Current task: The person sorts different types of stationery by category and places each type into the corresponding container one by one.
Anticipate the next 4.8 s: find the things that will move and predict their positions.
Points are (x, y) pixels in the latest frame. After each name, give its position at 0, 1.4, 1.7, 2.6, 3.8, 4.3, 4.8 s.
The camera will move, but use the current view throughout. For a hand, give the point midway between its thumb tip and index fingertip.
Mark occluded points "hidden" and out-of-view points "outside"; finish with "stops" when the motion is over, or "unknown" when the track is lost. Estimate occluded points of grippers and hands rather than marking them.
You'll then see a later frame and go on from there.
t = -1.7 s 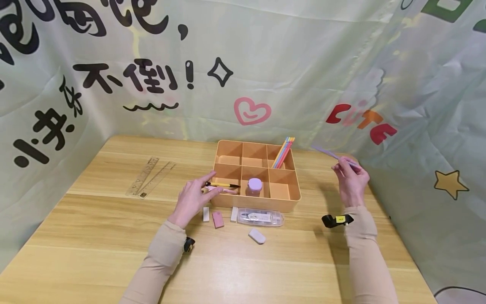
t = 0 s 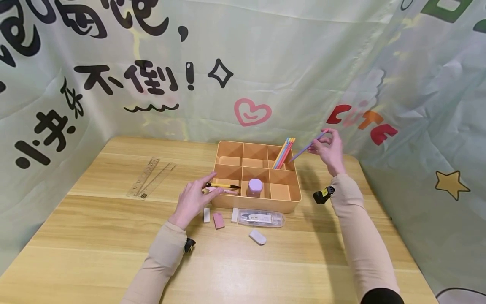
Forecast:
purple pen: (308, 147) (285, 155) stops
left hand: (223, 182) (223, 181) (223, 181) (225, 179) (237, 224) stops
right hand: (321, 135) (312, 153) (310, 174) (311, 184) (298, 222) (293, 225) (289, 220)

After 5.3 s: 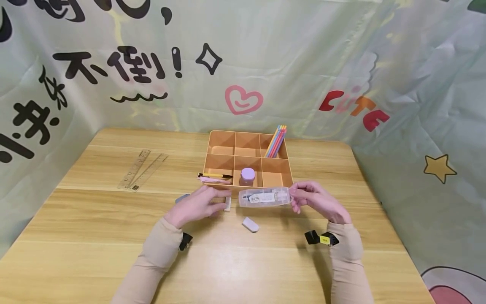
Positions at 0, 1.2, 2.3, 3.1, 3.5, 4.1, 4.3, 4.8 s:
clear plastic compass case: (264, 198) (265, 145) (258, 149) stops
left hand: (233, 201) (219, 174) (217, 174) (188, 165) (161, 161) (154, 169) stops
right hand: (294, 197) (288, 140) (275, 144) (292, 164) stops

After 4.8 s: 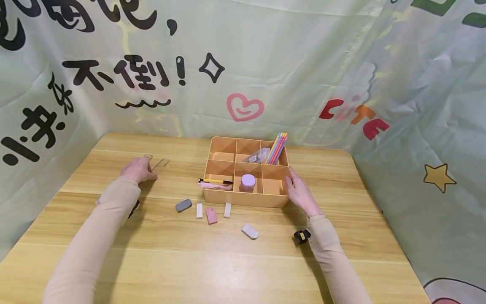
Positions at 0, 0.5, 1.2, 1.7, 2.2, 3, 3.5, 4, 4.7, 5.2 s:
clear triangle ruler: (157, 169) (157, 169) (157, 170) (152, 171) (170, 156) (195, 140) (204, 142) (215, 149) (219, 147) (219, 147)
left hand: (155, 175) (155, 175) (152, 175) (151, 167) (169, 152) (194, 137) (204, 140) (208, 148) (142, 162) (137, 172)

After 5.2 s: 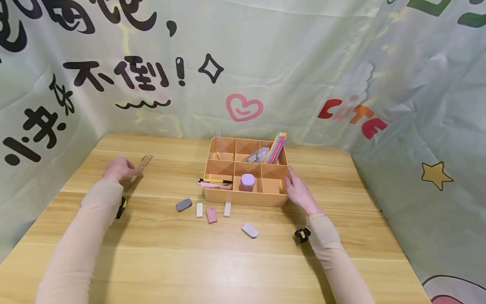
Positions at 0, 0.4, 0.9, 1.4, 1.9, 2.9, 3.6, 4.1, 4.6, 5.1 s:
clear straight ruler: (137, 172) (140, 170) (139, 170) (139, 170) (141, 169) (155, 156) (168, 131) (188, 135) (202, 142) (213, 148)
left hand: (138, 172) (140, 175) (141, 175) (139, 175) (138, 175) (153, 152) (177, 140) (196, 141) (206, 146) (209, 148)

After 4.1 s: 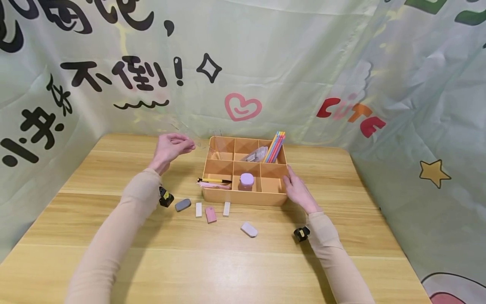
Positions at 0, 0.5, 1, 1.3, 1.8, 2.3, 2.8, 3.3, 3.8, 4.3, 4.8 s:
clear straight ruler: (186, 135) (201, 142) (212, 148) (216, 145) stops
white oval eraser: (249, 230) (249, 230) (249, 230) (249, 230) (249, 230) (249, 230) (249, 230) (247, 225) (244, 220) (266, 183) (273, 176)
left hand: (194, 141) (205, 145) (208, 148) (203, 155) (206, 169) (213, 174) stops
right hand: (291, 170) (290, 170) (291, 169) (290, 169) (295, 170) (279, 191) (250, 224) (246, 233) (244, 223) (267, 180) (273, 173)

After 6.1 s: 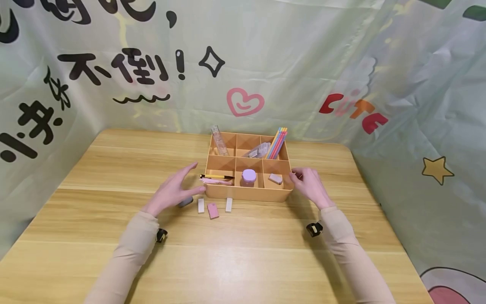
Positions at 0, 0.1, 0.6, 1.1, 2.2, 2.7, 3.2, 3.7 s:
dark gray eraser: (186, 202) (186, 202) (186, 202) (186, 200) (187, 199) (188, 182) (218, 161) (261, 167)
left hand: (204, 175) (201, 178) (193, 194) (191, 198) (191, 202) (192, 185) (223, 162) (264, 169)

